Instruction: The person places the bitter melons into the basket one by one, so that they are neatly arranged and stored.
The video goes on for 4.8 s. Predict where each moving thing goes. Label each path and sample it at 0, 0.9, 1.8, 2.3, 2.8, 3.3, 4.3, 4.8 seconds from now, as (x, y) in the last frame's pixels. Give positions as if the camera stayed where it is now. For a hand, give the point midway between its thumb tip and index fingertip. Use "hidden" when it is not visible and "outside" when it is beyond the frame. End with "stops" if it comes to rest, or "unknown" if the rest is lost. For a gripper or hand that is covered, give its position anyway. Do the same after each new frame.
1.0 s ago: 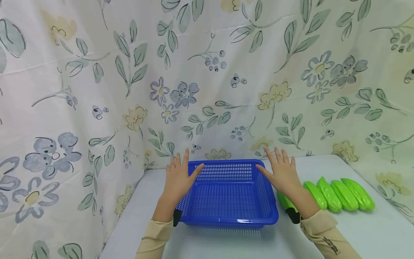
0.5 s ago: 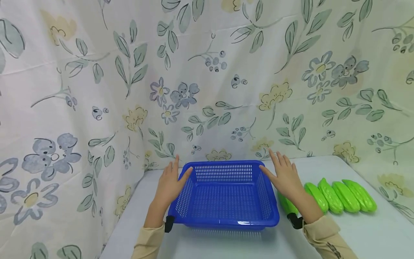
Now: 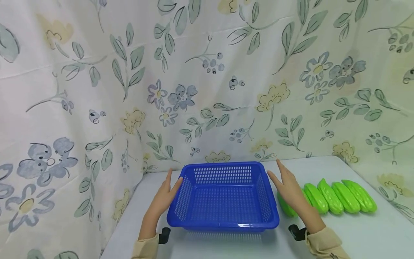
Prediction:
green bitter melon: (287, 205) (287, 205) (287, 205) (287, 205) (287, 205) (281, 200) (282, 198) (283, 194)
left hand: (174, 176) (171, 185) (175, 187) (177, 189) unknown
right hand: (275, 166) (279, 179) (279, 185) (281, 191) (281, 192) (282, 194) (283, 192) (284, 189)

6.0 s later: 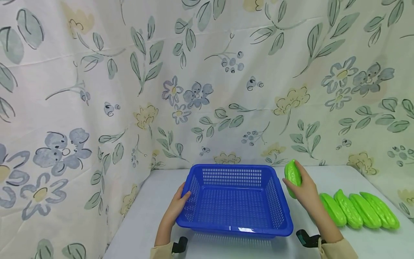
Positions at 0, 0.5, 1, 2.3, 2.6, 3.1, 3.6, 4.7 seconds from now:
green bitter melon: (293, 178) (288, 170) (281, 160) (244, 155) (236, 157) (224, 161) (214, 163) (202, 182)
right hand: (292, 171) (288, 163) (280, 153) (243, 148) (234, 150) (220, 153) (211, 156) (196, 175)

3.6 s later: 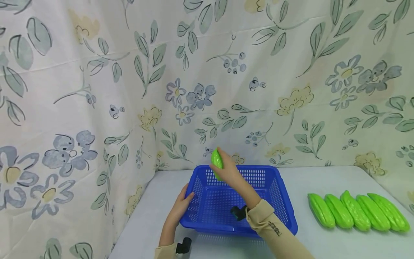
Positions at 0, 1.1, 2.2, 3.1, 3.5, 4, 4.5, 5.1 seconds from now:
green bitter melon: (217, 164) (205, 183) (204, 194) (204, 200) (204, 202) (204, 204) (205, 204) (202, 207)
right hand: (214, 156) (199, 175) (198, 188) (197, 197) (197, 196) (198, 198) stops

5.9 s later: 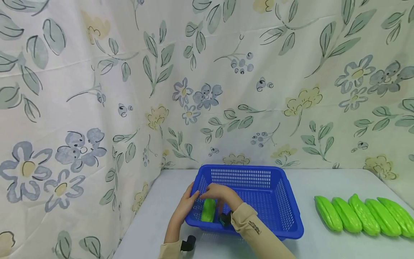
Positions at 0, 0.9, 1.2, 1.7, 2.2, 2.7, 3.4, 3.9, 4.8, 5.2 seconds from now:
right hand: (202, 196) (205, 193) (205, 192) (207, 188) (218, 178) (235, 171) (252, 166) (265, 165) (289, 171) (297, 173)

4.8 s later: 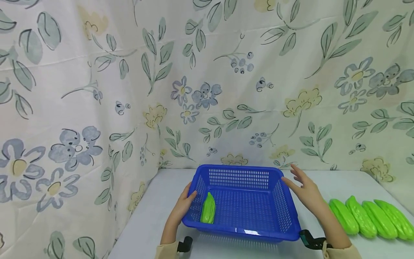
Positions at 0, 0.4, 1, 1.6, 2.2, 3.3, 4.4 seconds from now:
green bitter melon: (326, 216) (326, 216) (326, 216) (326, 216) (326, 216) (320, 213) (319, 207)
right hand: (288, 173) (295, 174) (310, 179) (322, 184) (326, 195) (318, 203) (320, 197)

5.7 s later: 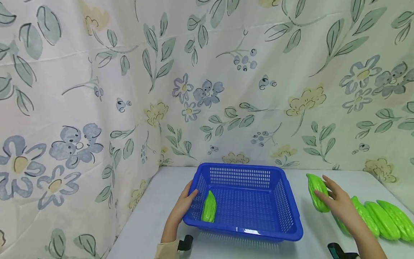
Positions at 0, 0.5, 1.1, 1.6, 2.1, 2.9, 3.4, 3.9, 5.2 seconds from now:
green bitter melon: (318, 192) (313, 185) (302, 175) (293, 169) (283, 164) (264, 160) (253, 161) (243, 164) (229, 172)
right hand: (321, 182) (316, 176) (304, 167) (295, 161) (285, 156) (264, 151) (252, 152) (242, 156) (228, 164)

